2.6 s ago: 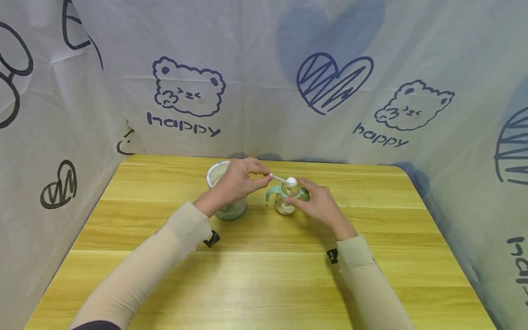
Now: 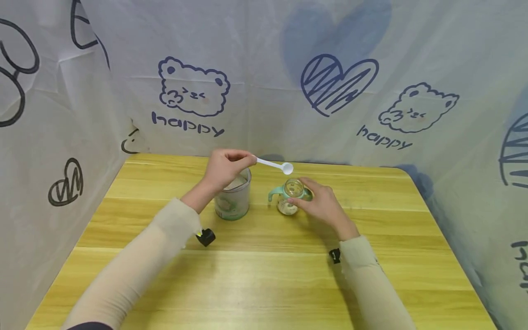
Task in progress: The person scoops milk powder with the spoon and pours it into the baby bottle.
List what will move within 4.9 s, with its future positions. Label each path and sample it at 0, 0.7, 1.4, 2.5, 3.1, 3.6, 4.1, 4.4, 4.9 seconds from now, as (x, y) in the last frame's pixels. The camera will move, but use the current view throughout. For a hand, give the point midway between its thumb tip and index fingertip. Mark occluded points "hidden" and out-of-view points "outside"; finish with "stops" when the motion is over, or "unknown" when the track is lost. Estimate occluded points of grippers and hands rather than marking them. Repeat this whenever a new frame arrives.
white plastic measuring spoon: (275, 165) (251, 160) (224, 165) (223, 174) (225, 176) (230, 180) (230, 184) (231, 185) (230, 180)
left hand: (254, 159) (229, 154) (204, 160) (209, 170) (213, 171) (221, 177) (226, 181) (228, 181) (222, 172)
right hand: (290, 187) (271, 179) (247, 178) (238, 179) unknown

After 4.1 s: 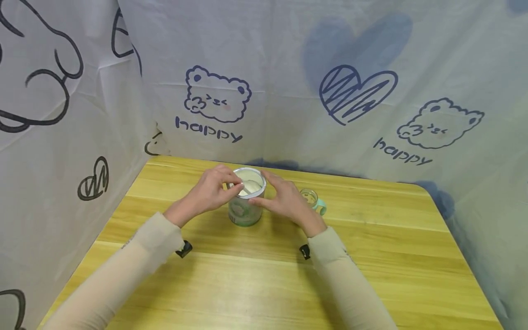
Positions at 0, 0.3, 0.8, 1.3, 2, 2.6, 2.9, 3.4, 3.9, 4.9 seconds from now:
white plastic measuring spoon: (247, 189) (248, 189) (247, 185) (243, 177) (240, 172) (256, 171) (266, 171) (281, 178) (293, 180) (300, 182)
left hand: (243, 185) (244, 185) (239, 176) (228, 165) (222, 163) (237, 162) (247, 162) (262, 167) (274, 170) (282, 171)
right hand: (254, 183) (254, 183) (254, 182) (255, 183) (265, 182) (288, 182) (297, 185) (306, 192) (309, 197) (306, 197)

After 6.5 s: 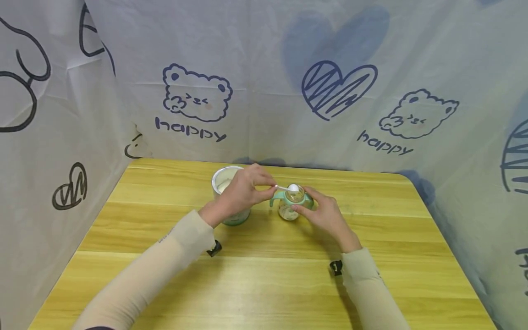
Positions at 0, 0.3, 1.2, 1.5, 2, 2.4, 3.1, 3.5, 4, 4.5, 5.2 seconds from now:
white plastic measuring spoon: (286, 188) (288, 190) (287, 192) (287, 192) (288, 192) (285, 183) (271, 172) (253, 166) (230, 165) (222, 175) (226, 180)
left hand: (274, 188) (275, 193) (274, 196) (273, 196) (276, 196) (271, 180) (251, 163) (232, 157) (211, 159) (207, 166) (214, 172)
right hand: (293, 194) (293, 194) (292, 194) (293, 194) (293, 194) (293, 193) (289, 189) (274, 182) (253, 182) (242, 184) (241, 182)

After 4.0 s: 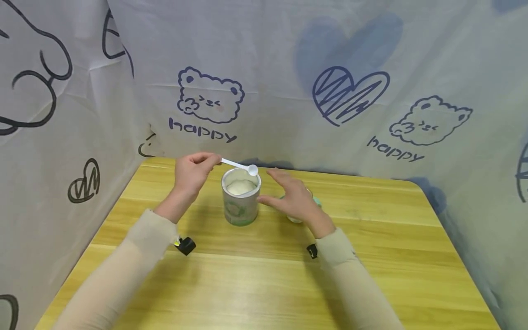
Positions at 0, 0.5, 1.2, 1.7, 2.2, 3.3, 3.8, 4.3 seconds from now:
white plastic measuring spoon: (240, 166) (232, 175) (236, 181) (242, 181) (244, 188) (240, 186) (239, 181) (236, 176)
left hand: (222, 159) (217, 167) (225, 172) (232, 175) (241, 184) (236, 178) (227, 170) (218, 165)
right hand: (262, 183) (252, 185) stops

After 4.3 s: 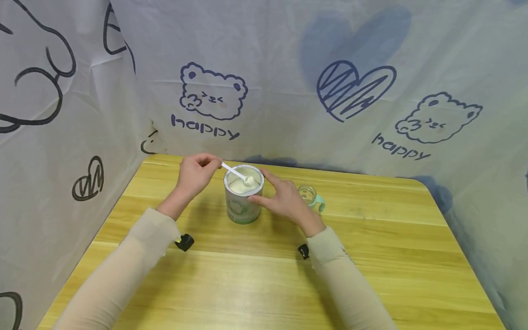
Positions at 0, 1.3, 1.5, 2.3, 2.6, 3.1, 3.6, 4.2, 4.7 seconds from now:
white plastic measuring spoon: (238, 174) (239, 167) (241, 166) (257, 164) (265, 163) (279, 168) (290, 173) (294, 175) (299, 178)
left hand: (221, 163) (221, 161) (222, 160) (237, 157) (245, 157) (260, 159) (270, 162) (276, 164) (285, 167)
right hand: (253, 182) (262, 181) (267, 180) (292, 183) (300, 186) (306, 192) stops

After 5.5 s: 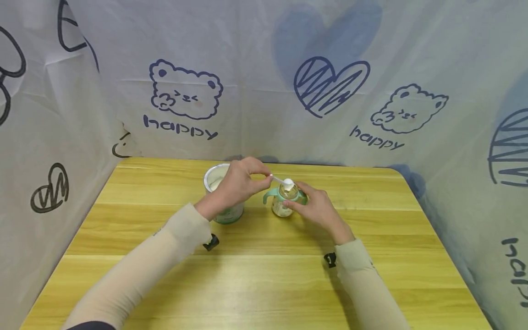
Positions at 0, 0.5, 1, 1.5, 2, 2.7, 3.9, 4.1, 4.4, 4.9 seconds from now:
white plastic measuring spoon: (281, 181) (281, 189) (281, 190) (284, 192) (283, 187) (274, 179) (224, 166) (219, 168) (214, 169) (215, 175)
left hand: (270, 178) (269, 190) (268, 194) (269, 197) (269, 190) (256, 169) (204, 159) (200, 159) (196, 162) (202, 167)
right hand: (285, 190) (286, 191) (286, 190) (286, 190) (286, 189) (283, 187) (247, 182) (244, 182) (242, 182) (234, 182)

